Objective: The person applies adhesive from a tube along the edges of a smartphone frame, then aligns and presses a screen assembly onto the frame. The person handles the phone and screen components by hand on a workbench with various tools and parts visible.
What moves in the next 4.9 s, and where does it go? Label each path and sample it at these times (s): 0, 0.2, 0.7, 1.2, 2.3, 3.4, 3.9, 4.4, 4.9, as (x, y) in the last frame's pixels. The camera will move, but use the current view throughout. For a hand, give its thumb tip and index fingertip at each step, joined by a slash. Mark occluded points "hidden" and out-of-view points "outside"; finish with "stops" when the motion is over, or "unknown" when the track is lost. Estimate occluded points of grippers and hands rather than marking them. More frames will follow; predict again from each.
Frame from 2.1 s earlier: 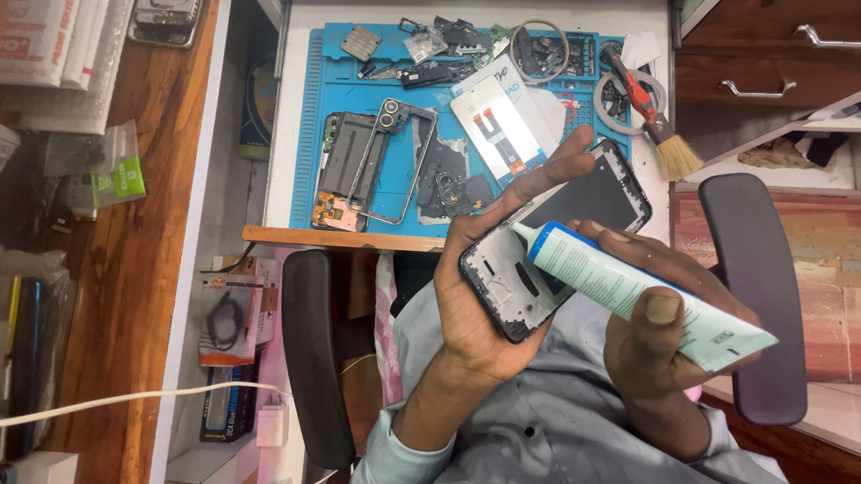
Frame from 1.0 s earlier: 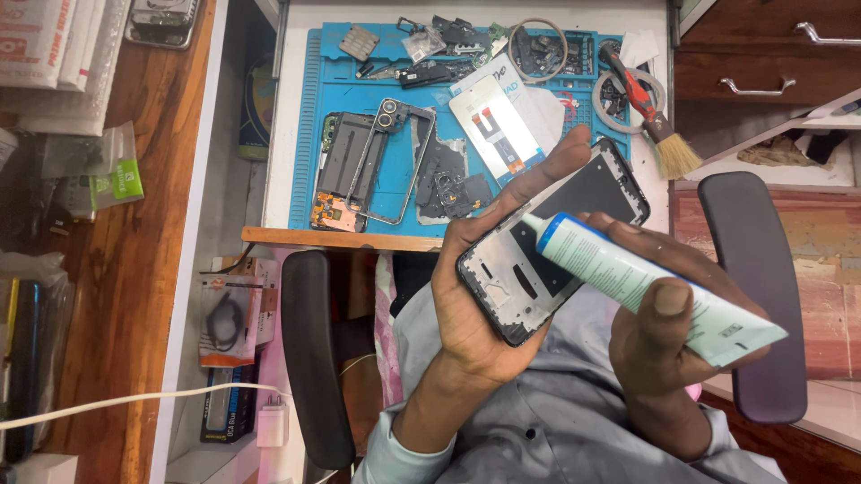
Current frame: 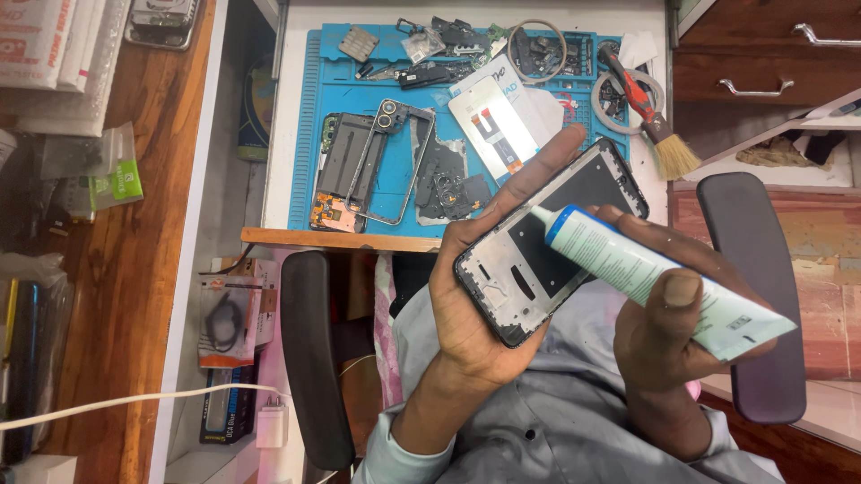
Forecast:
white and blue adhesive tube: (662, 280) (662, 282) (669, 274) (665, 277) (673, 266) (684, 257) stops
right hand: (682, 278)/(640, 238) (686, 277)/(637, 236) (690, 272)/(645, 236) (686, 270)/(649, 236) (696, 259)/(661, 229) (709, 251)/(677, 222) (708, 251)/(679, 220) (711, 241)/(685, 215) (709, 247)/(686, 213)

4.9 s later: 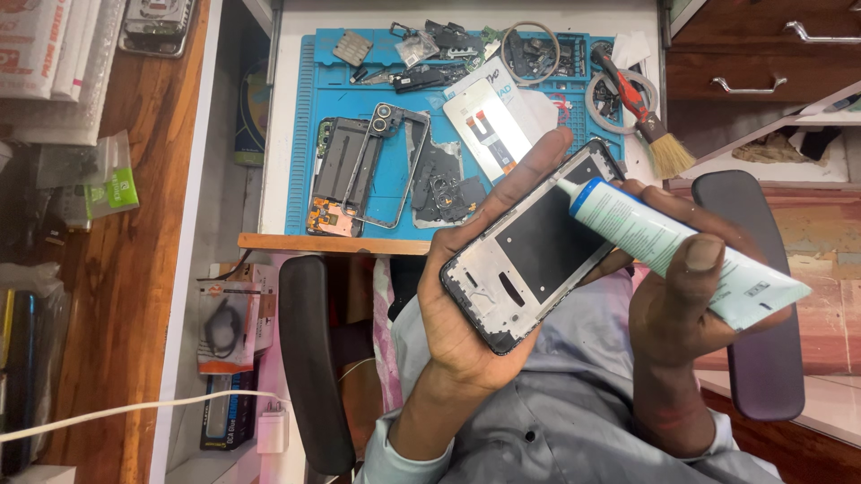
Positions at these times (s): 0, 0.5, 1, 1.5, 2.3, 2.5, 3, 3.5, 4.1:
white and blue adhesive tube: (679, 249) (692, 242) (692, 241) (694, 242) (695, 236) (695, 238) (700, 232) (702, 231) (706, 226)
right hand: (702, 243)/(679, 210) (715, 239)/(687, 208) (718, 239)/(687, 208) (721, 235)/(693, 207) (724, 230)/(698, 204) (726, 231)/(698, 205) (729, 225)/(703, 202) (731, 224)/(708, 202) (734, 218)/(714, 203)

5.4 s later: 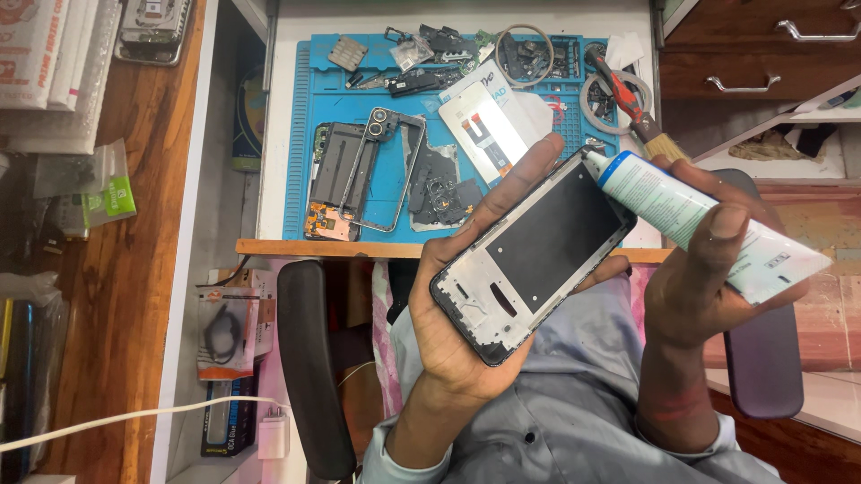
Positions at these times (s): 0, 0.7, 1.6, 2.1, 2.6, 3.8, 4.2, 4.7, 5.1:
left hand: (458, 214)/(545, 148) (458, 217)/(545, 151) (460, 218)/(544, 150) (459, 219)/(541, 150) (460, 227)/(540, 154) (464, 236)/(543, 160) (455, 237)/(534, 161) (452, 239)/(538, 165) (453, 241)/(538, 169)

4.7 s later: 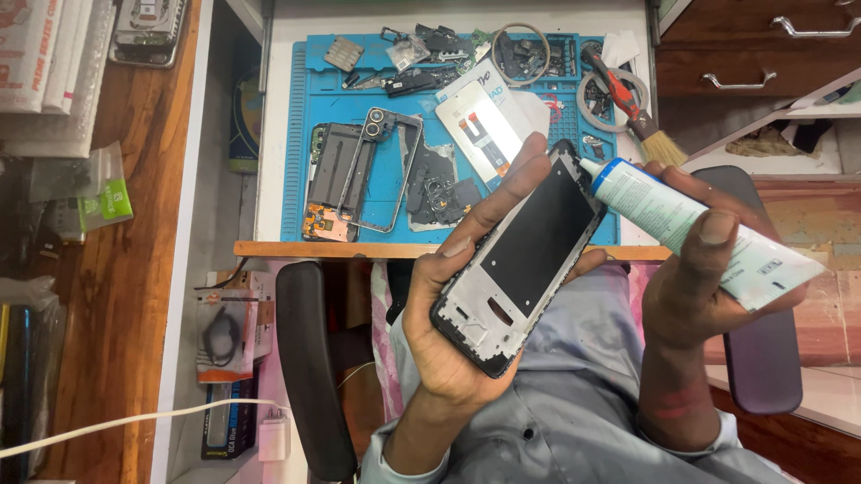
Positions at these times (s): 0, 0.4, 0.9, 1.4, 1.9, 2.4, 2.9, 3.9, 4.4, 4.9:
black and silver phone frame: (519, 258) (519, 259) (519, 260) (507, 257) (509, 258) (508, 258) (499, 256) (355, 243) (345, 239) (380, 233)
white and blue adhesive tube: (696, 230) (698, 229) (696, 229) (695, 234) (695, 231) (693, 232) (740, 218) (417, 286) (432, 259) (477, 246)
small white tube cap: hidden hidden hidden hidden hidden hidden (574, 169) (574, 169) (573, 203) (572, 257)
left hand: (447, 240)/(533, 164) (448, 242)/(532, 169) (449, 243)/(536, 172) (437, 241)/(514, 172) (439, 244)/(518, 173) (438, 247)/(519, 174) (412, 248)/(504, 173) (452, 319)/(421, 250) (480, 275)/(430, 233) (506, 255)/(474, 219)
right hand: (717, 216)/(701, 201) (720, 220)/(700, 199) (716, 220)/(698, 200) (718, 223)/(700, 203) (718, 223)/(693, 196) (718, 223)/(692, 196) (808, 225)/(732, 196) (611, 141)/(609, 137) (575, 156)/(587, 150) (590, 262)/(587, 240)

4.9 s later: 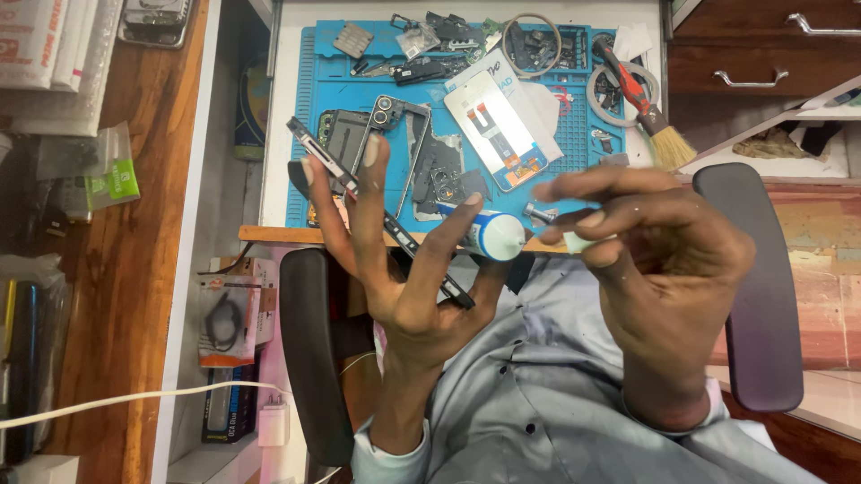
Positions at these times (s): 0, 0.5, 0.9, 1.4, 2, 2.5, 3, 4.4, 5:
black and silver phone frame: (383, 215) (386, 213) (384, 214) (383, 212) (440, 228) (396, 223) (467, 237) (405, 230) (394, 228)
white and blue adhesive tube: (482, 230) (481, 236) (478, 237) (476, 238) (527, 265) (593, 132) (599, 129) stops
small white tube cap: (580, 241) (570, 236) (561, 236) (548, 242) (552, 281) (556, 87) (568, 82) stops
silver-backed screen assembly with flex cable: (495, 130) (495, 130) (495, 130) (495, 130) (495, 130) (495, 130) (495, 130) (492, 115) (531, 106)
left hand: (510, 241)/(479, 203) (504, 247)/(487, 209) (503, 242)/(483, 211) (495, 242)/(476, 214) (551, 287)/(521, 243) (310, 312)/(280, 161) (379, 233)/(393, 135) (389, 268)/(388, 176) (355, 237)/(377, 171)
right hand: (597, 247)/(594, 227) (572, 222)/(580, 208) (568, 215)/(573, 212) (574, 215)/(561, 213) (540, 288)/(506, 219) (582, 147)/(603, 140) (564, 173)/(531, 157) (484, 162)/(524, 109) (521, 147)/(546, 74)

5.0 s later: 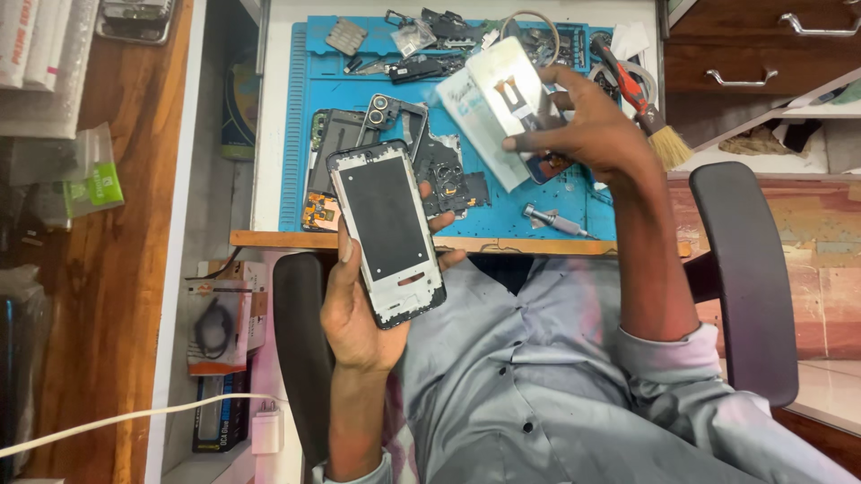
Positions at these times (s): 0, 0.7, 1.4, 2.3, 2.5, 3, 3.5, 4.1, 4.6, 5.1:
black and silver phone frame: (387, 234) (394, 222) (409, 214) (424, 192) (426, 188) (469, 222) (442, 204) (406, 191) (403, 196) (418, 198)
silver-backed screen assembly with flex cable: (522, 110) (545, 168) (673, 132) (749, 174) (689, 179) (798, 220) (727, 167) (720, 180) (582, 241) (562, 242)
left hand: (348, 244)/(369, 176) (340, 227)/(391, 175) (359, 214)/(418, 166) (380, 229)/(401, 132) (399, 243)/(395, 136) (365, 268)/(491, 123) (353, 245)/(472, 127) (384, 263)/(358, 138) (417, 299)/(338, 157) (455, 303)/(355, 151)
right hand: (513, 150)/(536, 78) (677, 129)/(512, 128) (854, 184)/(619, 122) (702, 304)/(710, 173) (659, 300)/(692, 168) (846, 267)/(799, 199) (787, 215)/(690, 169) (683, 295)/(674, 191) (570, 328)/(619, 157) (563, 328)/(604, 155)

